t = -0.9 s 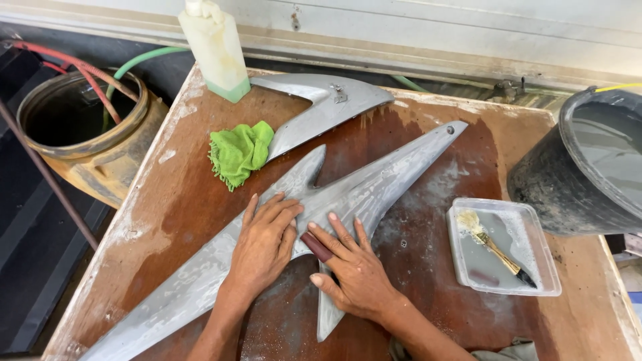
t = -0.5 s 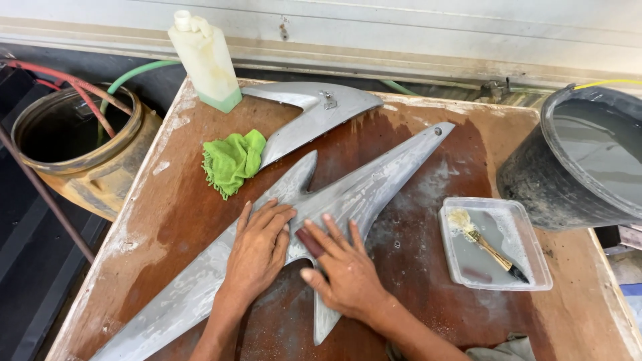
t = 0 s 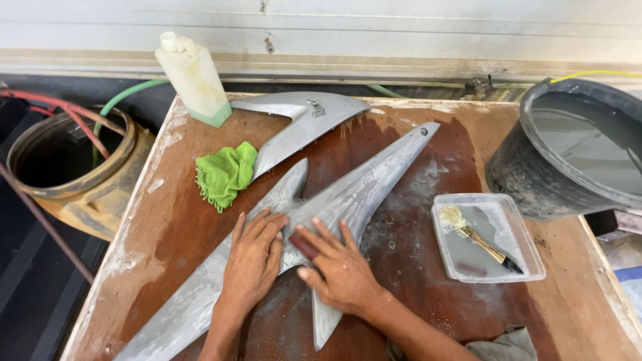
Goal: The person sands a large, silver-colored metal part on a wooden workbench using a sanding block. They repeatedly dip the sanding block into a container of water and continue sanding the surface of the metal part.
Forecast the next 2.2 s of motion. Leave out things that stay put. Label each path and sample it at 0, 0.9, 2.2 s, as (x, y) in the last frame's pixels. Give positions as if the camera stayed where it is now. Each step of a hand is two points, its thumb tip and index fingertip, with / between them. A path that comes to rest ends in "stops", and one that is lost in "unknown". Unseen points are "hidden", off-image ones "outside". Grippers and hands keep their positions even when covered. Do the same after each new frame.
dark red sanding block: (303, 246) (325, 234) (323, 262)
left hand: (278, 239)/(287, 222) (284, 238)/(295, 219) (298, 240)/(299, 218)
right hand: (306, 267)/(300, 237) (326, 267)/(312, 229) (330, 288)/(312, 255)

